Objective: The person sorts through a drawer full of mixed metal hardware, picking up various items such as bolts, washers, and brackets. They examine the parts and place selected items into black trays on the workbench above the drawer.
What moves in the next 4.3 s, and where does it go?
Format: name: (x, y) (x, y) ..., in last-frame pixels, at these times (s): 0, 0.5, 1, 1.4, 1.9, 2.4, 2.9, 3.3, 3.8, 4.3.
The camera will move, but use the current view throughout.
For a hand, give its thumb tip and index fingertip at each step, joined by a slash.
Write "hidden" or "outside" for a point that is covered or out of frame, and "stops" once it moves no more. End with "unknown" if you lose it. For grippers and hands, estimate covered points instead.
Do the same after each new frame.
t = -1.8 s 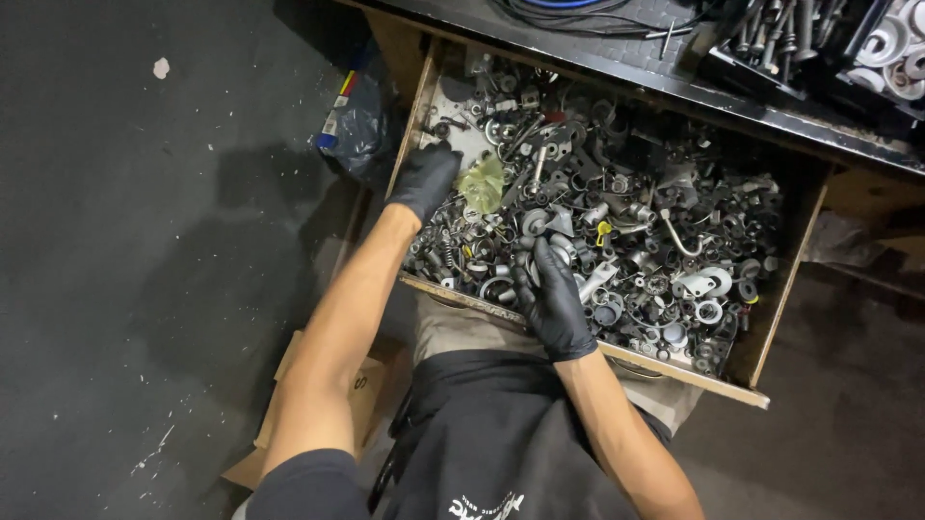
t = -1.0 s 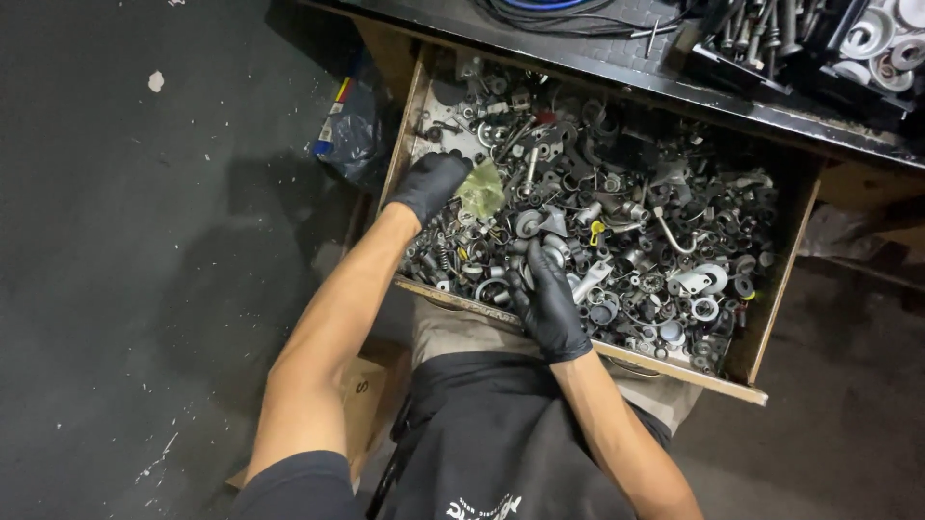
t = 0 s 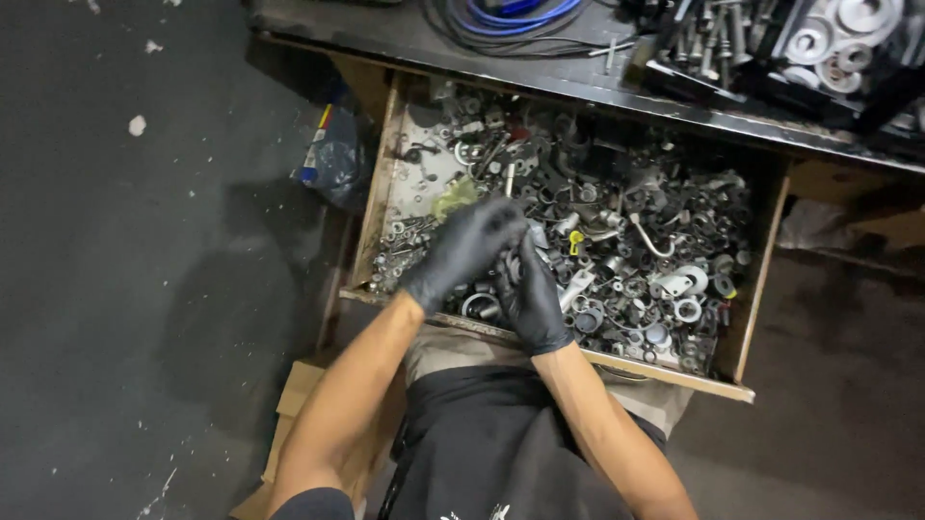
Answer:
stack of metal washers: (513, 269) (543, 277) (562, 283) (573, 281) (561, 291) (582, 295) (633, 309) (657, 318) (680, 333) (703, 325)
long steel sleeve: (510, 179) (510, 179) (510, 179) (510, 179) (504, 176) (545, 249) (608, 249) (679, 266) (709, 321) (697, 289)
left hand: (525, 234)/(526, 216) (498, 156)/(500, 145) (741, 57)/(768, 32) (555, 143)/(563, 120) (515, 199)/(507, 191) (551, 255)/(550, 209) (610, 221)/(621, 210) (679, 295)/(688, 202) (742, 326)/(798, 290) (785, 307)/(844, 258)
right hand: (528, 238)/(506, 236) (554, 245)/(537, 255) (579, 255)/(560, 261) (591, 249)/(570, 258) (578, 257)/(557, 265) (601, 257)/(574, 268) (657, 275)/(629, 281) (683, 283)/(653, 286) (719, 296)/(678, 284) (731, 292)/(702, 295)

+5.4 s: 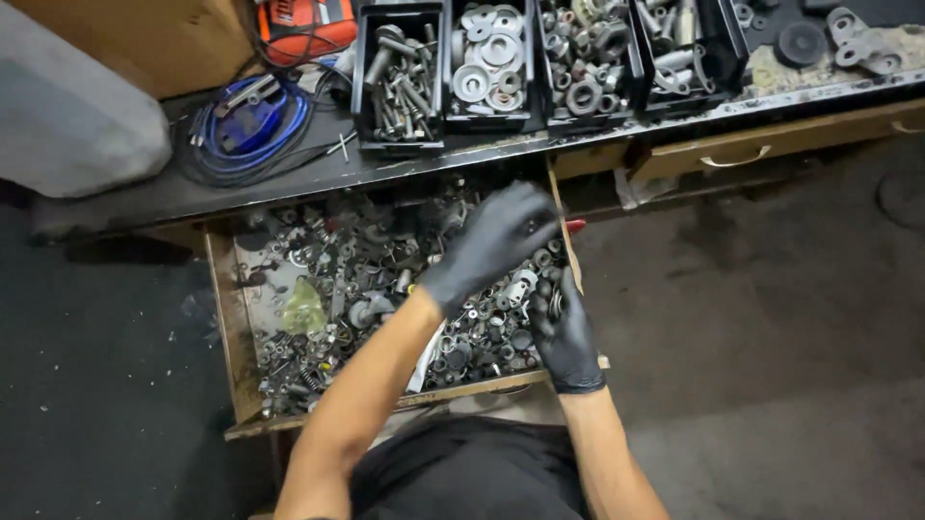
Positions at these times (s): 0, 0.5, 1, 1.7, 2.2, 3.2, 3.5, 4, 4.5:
stack of metal washers: (556, 302) (424, 330) (397, 358) (375, 367) (370, 365) (483, 323) (510, 315) (430, 338) (355, 358)
short metal bushing: hidden hidden hidden (214, 389) (257, 378) (468, 205) outside hidden hidden
left hand: (562, 226)/(558, 218) (284, 351)/(282, 341) (274, 338)/(280, 334) (197, 395)/(218, 374) (256, 384)/(263, 353) (474, 220)/(469, 198) (570, 74)/outside (357, 355)/(357, 331) (283, 367)/(272, 351)
right hand: (567, 268)/(551, 282) (423, 291)/(411, 306) (394, 323)/(383, 341) (370, 333)/(360, 350) (371, 332)/(356, 335) (492, 282)/(479, 301) (521, 274)/(510, 293) (507, 273)/(498, 288) (341, 311)/(344, 344)

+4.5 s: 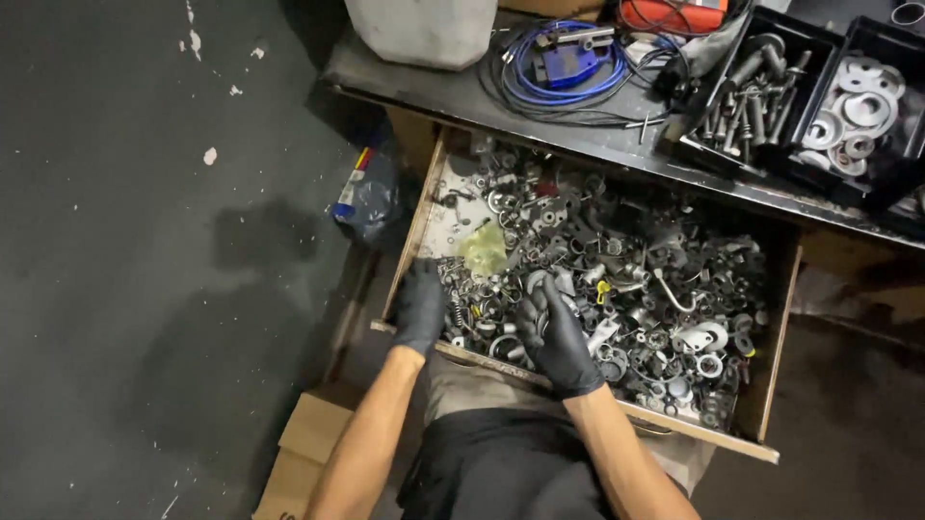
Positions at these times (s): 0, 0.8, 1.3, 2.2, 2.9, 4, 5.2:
stack of metal washers: (542, 321) (569, 316) (571, 324) (559, 331) (557, 324) (494, 302) (519, 308)
left hand: (432, 286)/(429, 267) (561, 282)/(551, 258) (516, 302)/(480, 277) (540, 287)/(534, 281) (434, 266)/(429, 268) (470, 280)/(473, 269) (460, 282)/(461, 281)
right hand: (551, 272)/(539, 303) (579, 244)/(582, 290) (579, 274)/(576, 311) (566, 279)/(563, 316) (570, 285)/(557, 303) (497, 266)/(479, 280) (532, 275)/(512, 284)

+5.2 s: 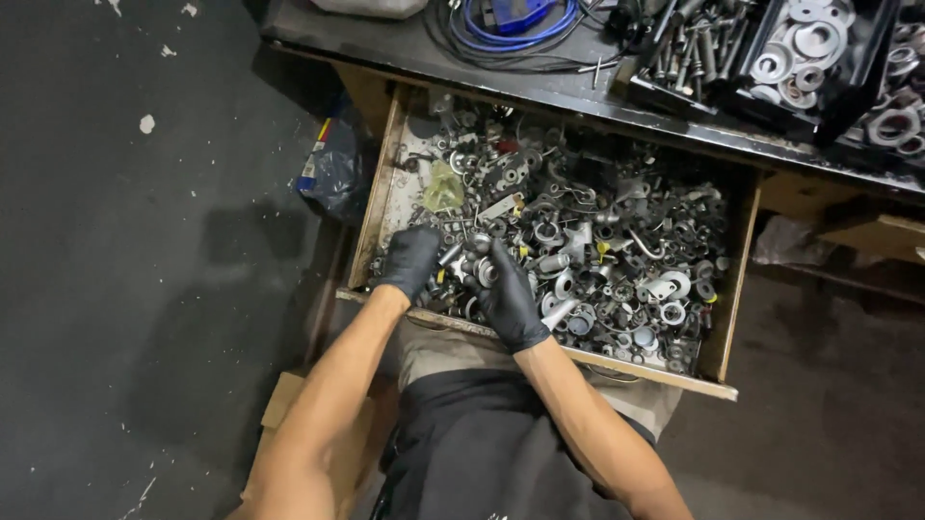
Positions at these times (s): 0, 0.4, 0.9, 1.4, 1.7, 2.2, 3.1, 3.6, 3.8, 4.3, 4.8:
stack of metal washers: (486, 270) (494, 271) (501, 270) (510, 274) (520, 278) (551, 270) (697, 131) (809, 23) stops
left hand: (431, 252)/(432, 252) (430, 243)/(427, 244) (421, 249)/(425, 253) (420, 247)/(424, 250) (428, 250)/(430, 252) (509, 246)/(505, 237) (621, 261)/(613, 241) (479, 278)/(452, 278) (500, 334)/(475, 301) (400, 280)/(397, 283) (406, 261)/(403, 261)
right hand: (497, 236)/(478, 247) (514, 241)/(488, 250) (523, 238)/(494, 246) (522, 240)/(503, 256) (532, 243)/(514, 255) (574, 234)/(553, 234) outside (533, 161)/(532, 166) (410, 236)/(404, 232) (432, 259)/(434, 248) (423, 225)/(422, 218)

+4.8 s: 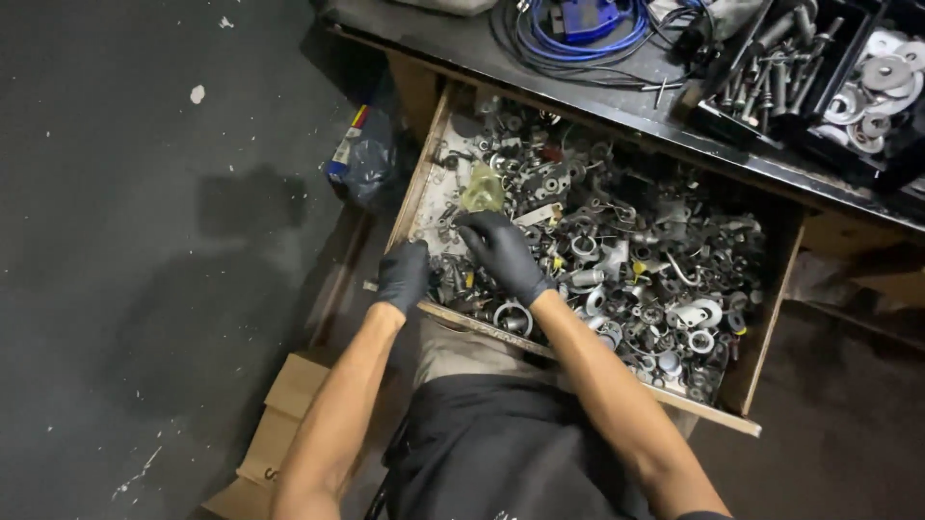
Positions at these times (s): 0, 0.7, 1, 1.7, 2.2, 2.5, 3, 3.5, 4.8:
handful of small nuts: hidden (485, 238) (513, 247) (512, 260) (522, 262) (505, 270) (515, 266) (502, 263) (515, 278)
left hand: (425, 260)/(422, 259) (416, 249)/(416, 243) (419, 259)/(421, 256) (433, 253)/(432, 251) (429, 256)/(438, 253) (491, 263)/(493, 242) (458, 240)/(463, 230) (501, 253)/(506, 223) (463, 228)/(467, 218)
right hand: (458, 229)/(456, 221) (493, 212)/(473, 217) (521, 223)/(503, 226) (520, 239)/(500, 246) (531, 243)/(509, 245) (535, 235)/(490, 239) (537, 246)/(511, 259) (525, 226)/(485, 231) (539, 248)/(511, 260)

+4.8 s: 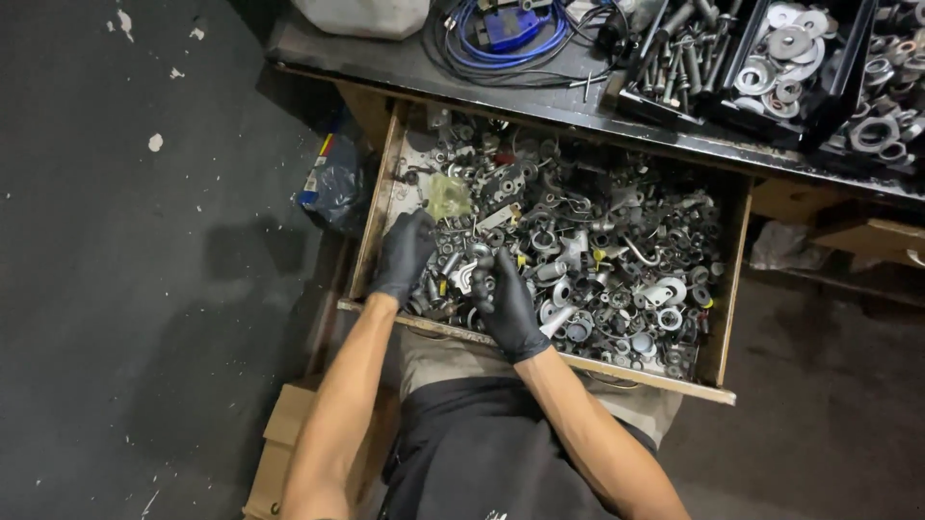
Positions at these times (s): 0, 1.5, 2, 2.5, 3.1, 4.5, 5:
handful of small nuts: (484, 280) (463, 280) (489, 284) (469, 283) (491, 281) (479, 280) (498, 293)
left hand: (433, 239)/(436, 229) (441, 252)/(441, 249) (458, 245)/(453, 231) (480, 262)/(477, 252) (462, 230)/(456, 231) (480, 283)/(481, 259) (366, 260)/(373, 253)
right hand: (503, 248)/(479, 263) (495, 240)/(457, 247) (511, 249)/(482, 263) (491, 238)/(444, 246) (509, 246)/(490, 268) (498, 245)/(466, 257) (520, 246)/(499, 279)

